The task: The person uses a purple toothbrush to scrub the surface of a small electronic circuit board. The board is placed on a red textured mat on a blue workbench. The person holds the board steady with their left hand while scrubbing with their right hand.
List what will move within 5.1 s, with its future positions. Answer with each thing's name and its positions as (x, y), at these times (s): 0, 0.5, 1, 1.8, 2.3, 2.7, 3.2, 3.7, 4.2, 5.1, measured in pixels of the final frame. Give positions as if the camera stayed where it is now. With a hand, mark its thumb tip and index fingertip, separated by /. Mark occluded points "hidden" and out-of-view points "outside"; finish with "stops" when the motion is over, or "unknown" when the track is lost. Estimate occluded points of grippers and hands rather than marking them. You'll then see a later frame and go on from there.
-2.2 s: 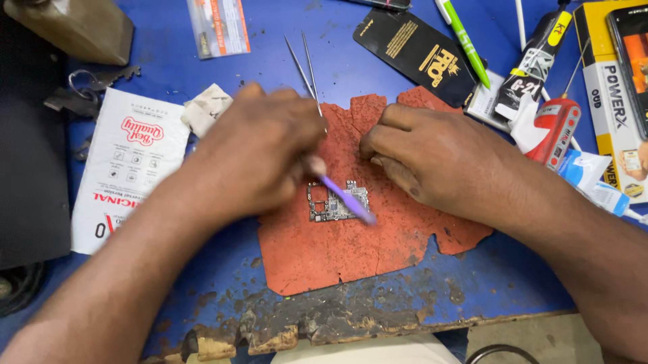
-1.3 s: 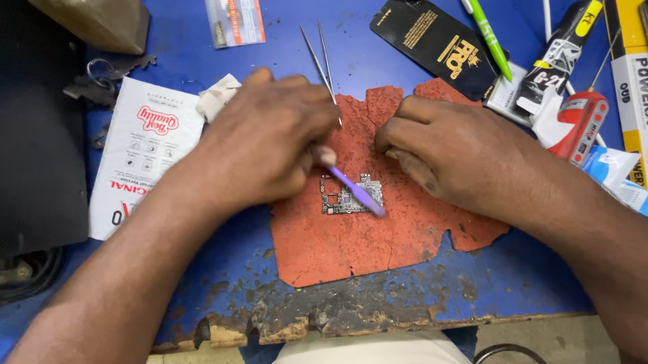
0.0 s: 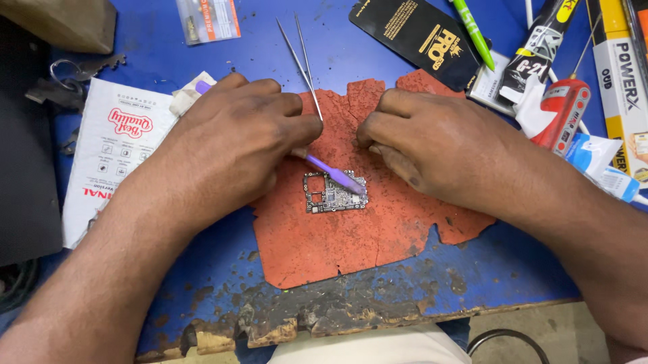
purple toothbrush: (314, 162) (308, 165) (314, 173) (319, 169) (306, 153) (321, 175) (306, 156) (328, 187) (327, 174) (333, 185)
left hand: (278, 154)/(298, 144) (300, 147)/(299, 132) (289, 148)/(301, 140) (304, 153)/(313, 144) (299, 146)/(306, 138) (306, 158)/(316, 149) (297, 146)/(307, 142) (311, 161)/(314, 156) (310, 150)/(317, 149) (310, 161)/(320, 161)

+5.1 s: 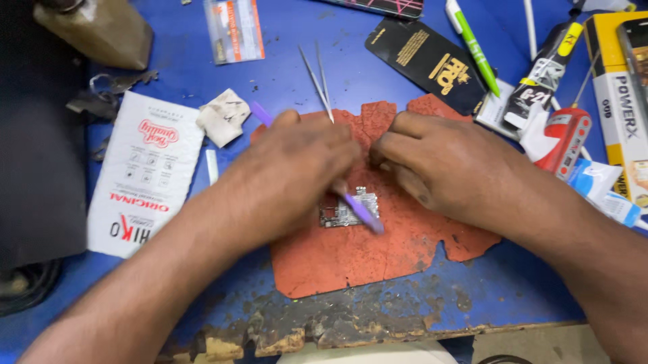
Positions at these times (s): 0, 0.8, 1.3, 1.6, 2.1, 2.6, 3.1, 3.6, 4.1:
purple toothbrush: (347, 198) (334, 184) (334, 177) (334, 177) (339, 183) (338, 200) (333, 198) (318, 184) (323, 185)
left hand: (325, 174)/(335, 175) (313, 174)/(326, 167) (323, 170)/(327, 166) (324, 171)/(328, 166) (317, 171)/(328, 163) (310, 170)/(322, 164) (307, 174)/(319, 170) (303, 172)/(316, 168) (313, 172)/(326, 169)

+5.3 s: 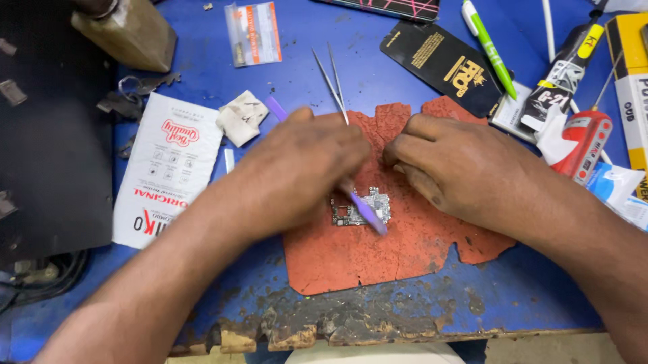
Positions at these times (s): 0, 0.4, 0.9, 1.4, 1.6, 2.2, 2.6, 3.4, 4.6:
purple toothbrush: (353, 197) (350, 196) (354, 198) (338, 175) (349, 193) (351, 196) (338, 179) (345, 185) (344, 179)
left hand: (335, 172)/(344, 171) (324, 181)/(339, 175) (320, 174)/(335, 171) (318, 170)/(329, 161) (319, 178)/(336, 170) (319, 179)/(338, 172) (316, 171)/(328, 165) (319, 172)/(334, 167) (323, 168)/(331, 165)

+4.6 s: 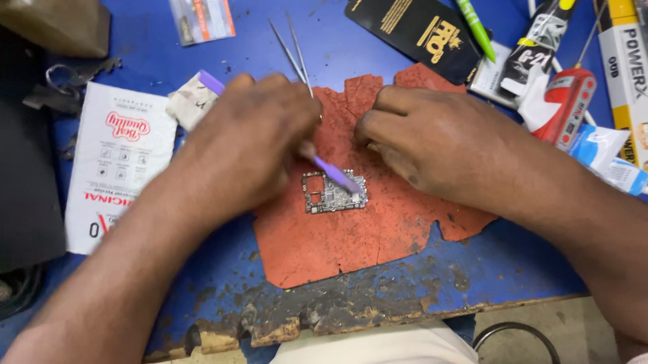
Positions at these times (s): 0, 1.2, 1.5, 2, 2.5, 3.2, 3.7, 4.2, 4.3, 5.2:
purple toothbrush: (320, 163) (321, 166) (324, 172) (323, 175) (336, 190) (319, 163) (331, 178) (328, 182) (314, 166) (304, 167)
left hand: (297, 152)/(304, 148) (297, 164)/(310, 149) (301, 170)/(312, 153) (302, 168)/(312, 154) (302, 167)/(317, 165) (299, 154)/(312, 152) (302, 158)/(314, 157) (293, 167)/(309, 156) (287, 162)/(303, 149) (272, 163)/(290, 148)

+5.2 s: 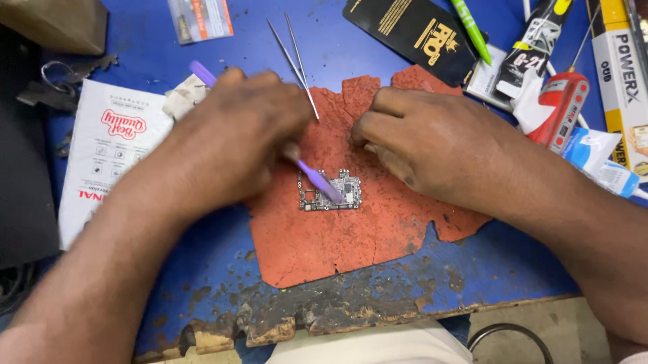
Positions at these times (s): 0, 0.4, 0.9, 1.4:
purple toothbrush: (303, 166) (302, 166) (303, 167) (317, 185)
left hand: (271, 161)/(288, 147) (266, 160)/(289, 145) (273, 162)/(290, 149) (279, 166)/(298, 156)

